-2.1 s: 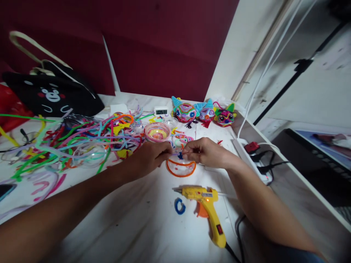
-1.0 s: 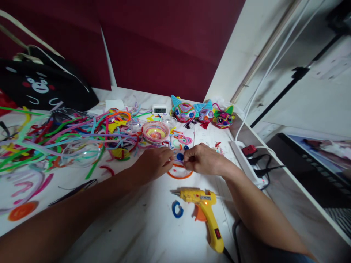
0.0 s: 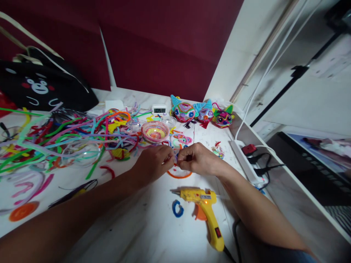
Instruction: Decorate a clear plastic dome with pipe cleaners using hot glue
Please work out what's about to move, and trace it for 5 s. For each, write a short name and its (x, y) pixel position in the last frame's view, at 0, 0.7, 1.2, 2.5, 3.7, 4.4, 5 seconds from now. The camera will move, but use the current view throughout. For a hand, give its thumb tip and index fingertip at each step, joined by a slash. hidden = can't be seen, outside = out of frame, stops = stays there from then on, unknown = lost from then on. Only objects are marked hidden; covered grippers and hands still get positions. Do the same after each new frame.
left hand: (170, 157)/(168, 162) (174, 161)/(175, 164) (173, 158)/(171, 162) (175, 161)/(172, 164) (174, 153)/(179, 154) (174, 155)/(178, 158) (173, 159)/(182, 164)
right hand: (183, 165)/(183, 169) (186, 160)/(188, 162) (185, 160)/(186, 160) (194, 148)/(196, 149) (206, 204)/(203, 209) (205, 209)/(203, 212) (203, 208)/(199, 209)

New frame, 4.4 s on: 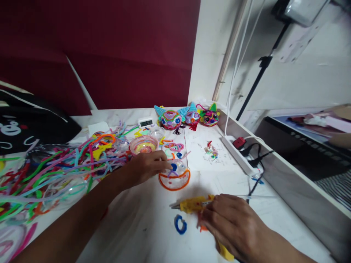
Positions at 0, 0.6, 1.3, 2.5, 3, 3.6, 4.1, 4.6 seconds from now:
left hand: (165, 169)/(171, 170) (166, 173)/(176, 176) (168, 173)/(179, 176) (167, 175)/(164, 175) (167, 174)/(170, 174) (168, 174)/(167, 177) (167, 175)/(164, 178) (164, 174)/(166, 172)
right hand: (205, 223)/(204, 225) (203, 221)/(201, 223) (201, 220)/(200, 222) (201, 220)/(198, 222) (201, 220)/(198, 221) (201, 220)/(199, 222) (200, 219)/(197, 220) (193, 196)/(192, 201)

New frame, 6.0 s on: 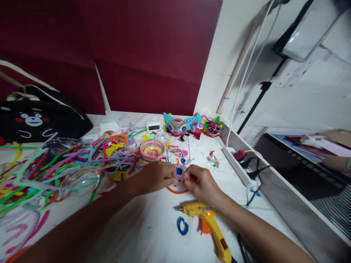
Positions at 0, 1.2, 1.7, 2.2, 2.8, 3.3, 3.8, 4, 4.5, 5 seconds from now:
short lilac pipe cleaner: (178, 179) (126, 195) hidden hidden hidden hidden hidden hidden hidden hidden
left hand: (174, 179)/(171, 181) (122, 193)/(122, 198) (116, 173)/(117, 172) (94, 186)/(105, 184) (39, 210)/(27, 217) unknown
right hand: (187, 181)/(184, 182) (171, 218)/(175, 224) (170, 224)/(175, 229) (169, 231)/(176, 236) (169, 235)/(177, 242) (169, 234)/(176, 241) (170, 234)/(177, 240) (169, 232)/(177, 239) stops

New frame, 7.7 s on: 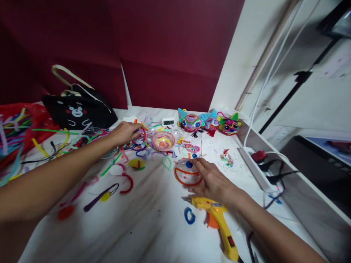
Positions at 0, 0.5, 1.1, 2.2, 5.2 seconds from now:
pink and yellow decorated dome: (163, 141) (163, 141) (164, 141) (152, 153) (162, 148)
left hand: (140, 132)/(145, 128) (142, 142)/(148, 137) (166, 153)/(171, 134) (163, 141)/(164, 142) (175, 119)/(174, 120)
right hand: (191, 189)/(189, 162) (189, 187)/(185, 160) (195, 186)/(190, 158) (189, 192)/(188, 160) (201, 211)/(205, 212)

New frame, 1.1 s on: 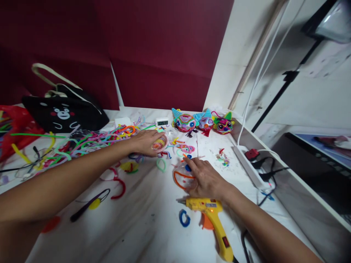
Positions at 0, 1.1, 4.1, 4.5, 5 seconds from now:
pink and yellow decorated dome: (157, 143) (144, 156) (153, 151) stops
left hand: (160, 155)/(164, 135) (156, 143)/(158, 143) (169, 120)/(168, 121) (180, 133)/(182, 133) (180, 162)/(184, 164)
right hand: (190, 188)/(184, 159) (183, 194)/(182, 161) (194, 216)/(198, 216) (195, 216)/(195, 217) (228, 154)/(218, 148)

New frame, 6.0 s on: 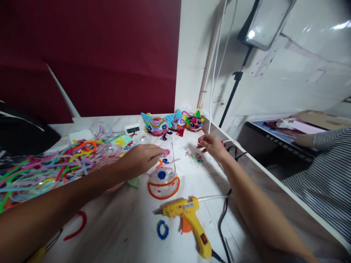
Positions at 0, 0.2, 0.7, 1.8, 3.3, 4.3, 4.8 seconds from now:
thin dark stick: (174, 155) (174, 155) (174, 157) (191, 146) (177, 158) (158, 170) (153, 177)
left hand: (161, 155)/(167, 155) (174, 150)/(180, 150) (168, 149)/(173, 150) (192, 144)/(193, 147) (177, 155)/(176, 160) (159, 180)/(160, 187) (161, 181)/(159, 188)
right hand: (199, 142)/(199, 142) (198, 142)/(199, 142) (200, 142)/(199, 141) (197, 141)/(197, 141) (181, 155)/(179, 156) (168, 176)/(169, 179) (168, 179)/(167, 181)

